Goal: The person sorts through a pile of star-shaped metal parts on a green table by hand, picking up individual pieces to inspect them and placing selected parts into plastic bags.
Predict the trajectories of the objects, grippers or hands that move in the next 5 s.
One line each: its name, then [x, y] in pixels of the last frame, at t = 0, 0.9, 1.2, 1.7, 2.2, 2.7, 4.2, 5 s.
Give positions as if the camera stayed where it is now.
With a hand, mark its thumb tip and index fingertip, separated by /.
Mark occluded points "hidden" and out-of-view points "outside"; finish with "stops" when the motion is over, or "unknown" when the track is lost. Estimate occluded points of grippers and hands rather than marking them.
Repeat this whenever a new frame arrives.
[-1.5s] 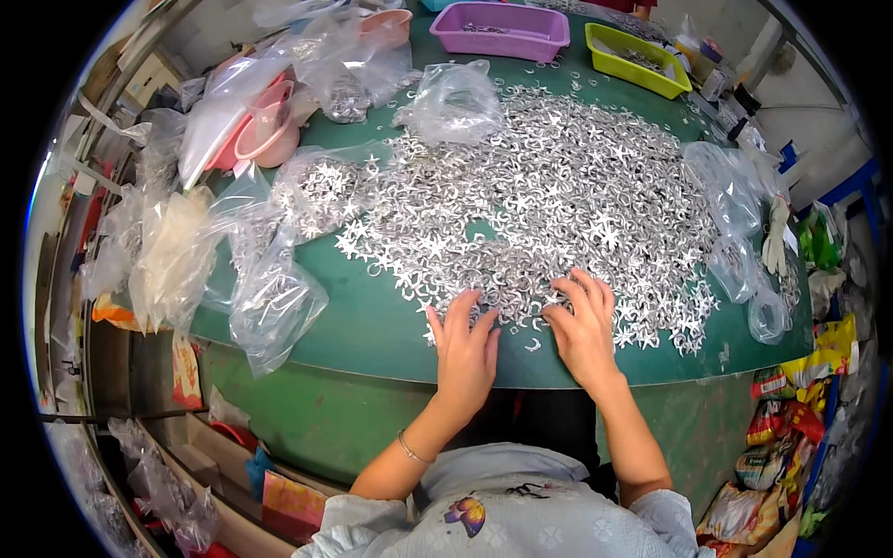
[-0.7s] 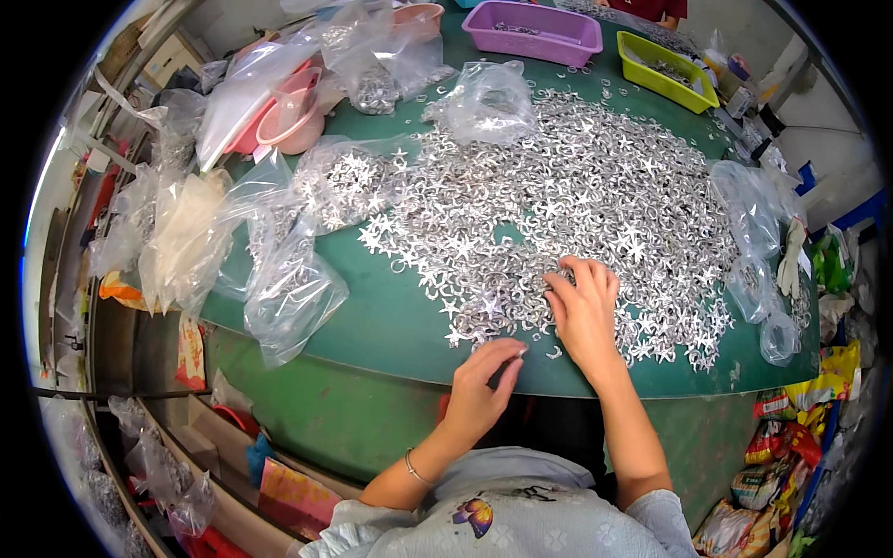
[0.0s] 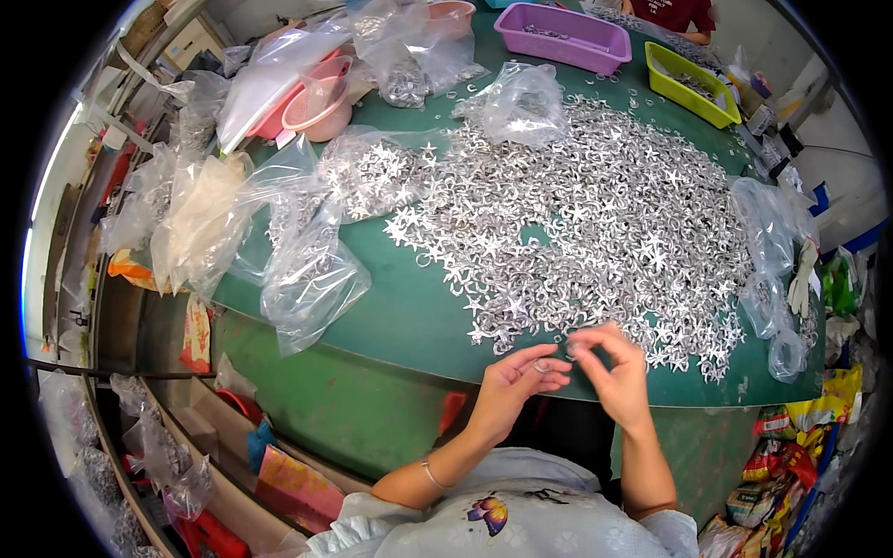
few small silver ring-shaped pieces: [541, 367] [398, 340] [427, 342] [458, 349] [536, 329] [557, 352] hidden hidden
left hand: [543, 361]/[555, 347] [403, 335]/[407, 320] [426, 339]/[430, 327] [460, 351]/[469, 339] [535, 331]/[546, 311] [552, 350]/[554, 332] [536, 355]/[544, 342] [534, 337]/[557, 321]
right hand: [575, 354]/[572, 341] [563, 359]/[558, 354] [560, 362]/[554, 358] [547, 369]/[542, 364] [577, 358]/[574, 351] [556, 367]/[571, 342] [732, 218]/[760, 200] [626, 354]/[636, 336]

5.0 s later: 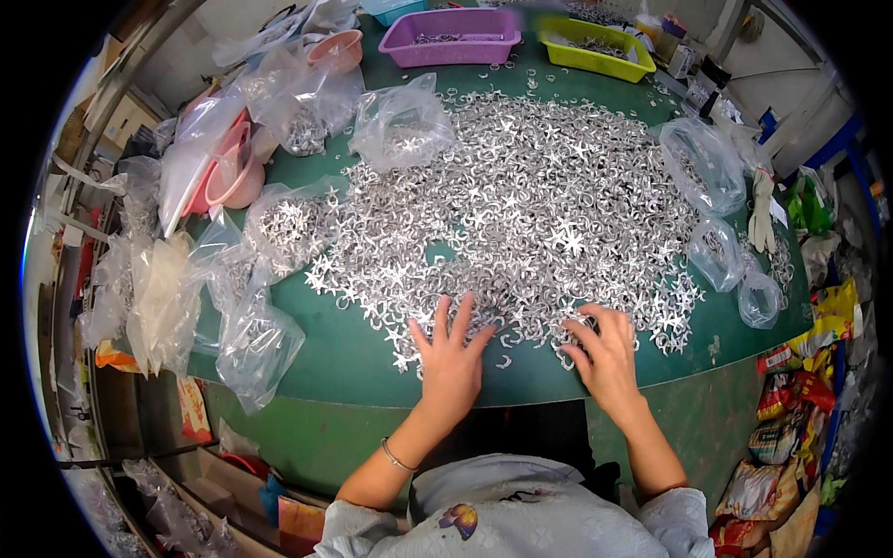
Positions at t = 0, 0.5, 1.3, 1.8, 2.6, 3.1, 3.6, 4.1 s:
left hand: [470, 350]/[488, 330] [508, 370]/[510, 353] [500, 367]/[510, 348] [520, 390]/[539, 366] [511, 382]/[534, 351] [535, 387]/[558, 359] [541, 390]/[563, 363] [542, 393]/[564, 368]
right hand: [567, 346]/[571, 327] [541, 347]/[547, 336] [555, 339]/[560, 330] [566, 348]/[570, 343] [568, 364]/[572, 357] [581, 376]/[581, 362] [575, 381]/[577, 373] [576, 379]/[578, 369]

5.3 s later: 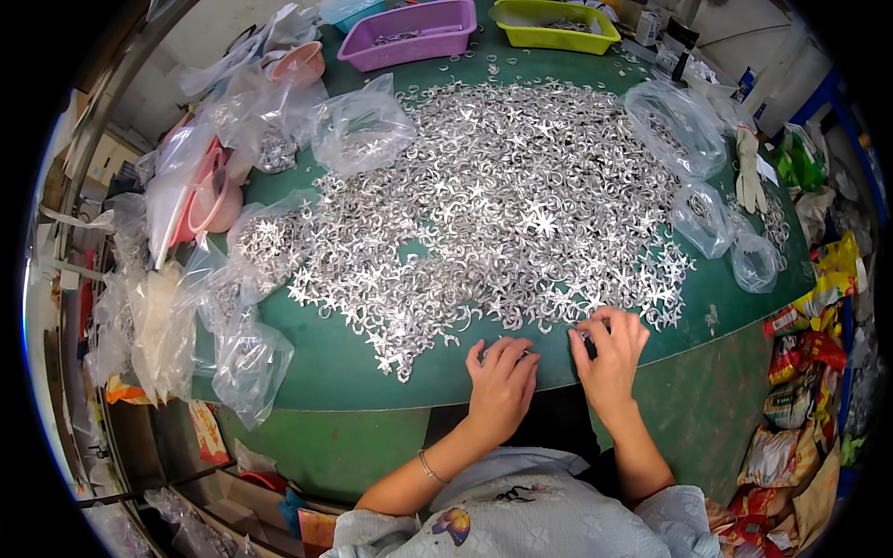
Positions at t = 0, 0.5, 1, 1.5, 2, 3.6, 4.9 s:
left hand: [530, 370]/[537, 356] [532, 371]/[538, 351] [546, 380]/[557, 364] [532, 376]/[542, 356] [515, 348]/[524, 323] [491, 354]/[502, 339] [493, 342]/[501, 316]
right hand: [573, 337]/[579, 326] [579, 340]/[583, 333] [551, 336]/[548, 326] [555, 338]/[537, 317] [558, 344]/[537, 321] [523, 327]/[523, 316] [525, 342]/[520, 327]

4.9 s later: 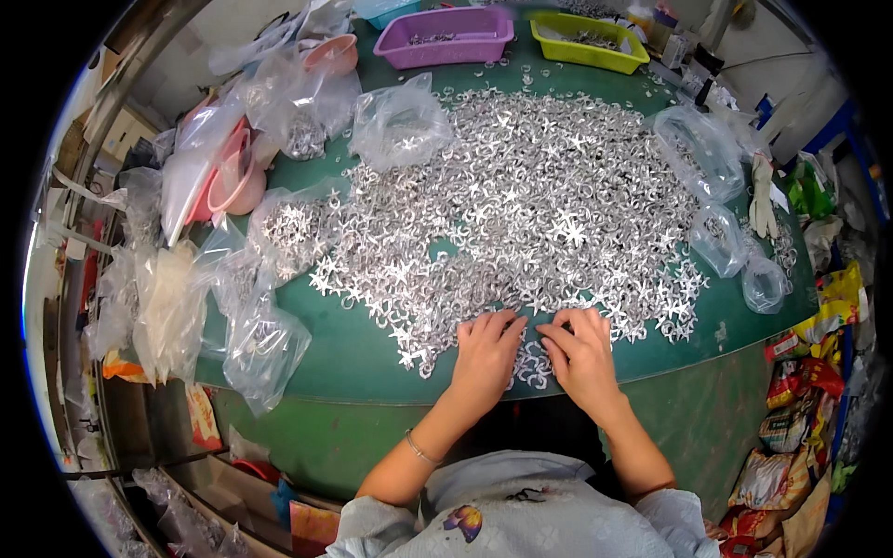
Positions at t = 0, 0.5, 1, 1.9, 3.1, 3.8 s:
left hand: [513, 345]/[523, 320] [491, 338]/[502, 315] [504, 359]/[520, 338] [477, 328]/[482, 312] [501, 332]/[497, 321] [493, 343]/[512, 314]
right hand: [545, 347]/[542, 332] [530, 348]/[522, 330] [540, 353]/[532, 337] [551, 321]/[547, 307] [542, 336]/[544, 324] [554, 324]/[537, 308]

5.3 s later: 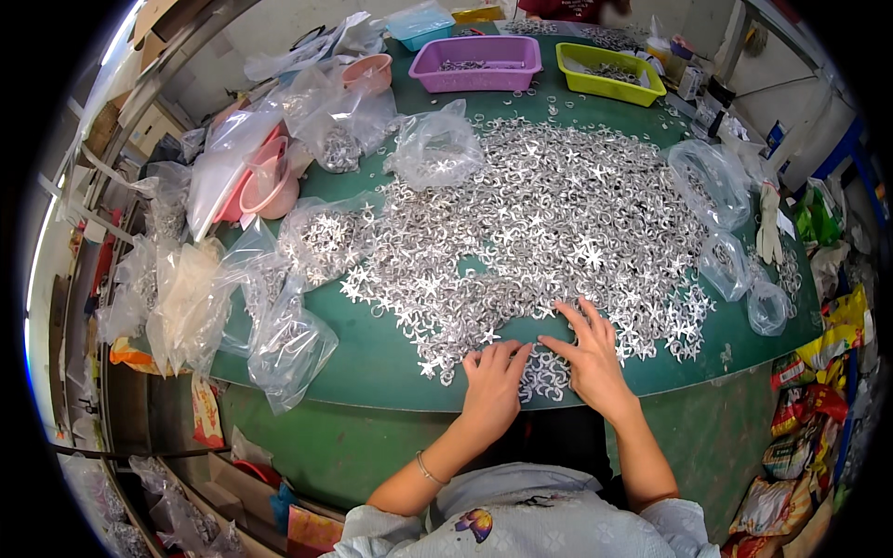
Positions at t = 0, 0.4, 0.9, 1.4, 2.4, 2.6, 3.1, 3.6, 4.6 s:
handful of silver crescent pieces: [544, 375] [544, 375] [544, 375] [538, 373] [534, 381] [533, 381] [530, 383] [522, 410] [525, 417]
left hand: [507, 379]/[528, 348] [544, 445]/[563, 437] [557, 404]/[580, 406] [548, 398]/[573, 396] [542, 392]/[575, 393] [531, 398]/[554, 394] [520, 395]/[545, 396] [506, 397]/[536, 394] [524, 397]/[559, 399]
right hand: [578, 354]/[549, 337] [583, 377]/[568, 351] [585, 380]/[576, 352] [567, 402]/[565, 373] [550, 449]/[550, 421] [544, 432]/[544, 397] [520, 438]/[515, 403] [520, 434]/[514, 400] [523, 460]/[515, 445]

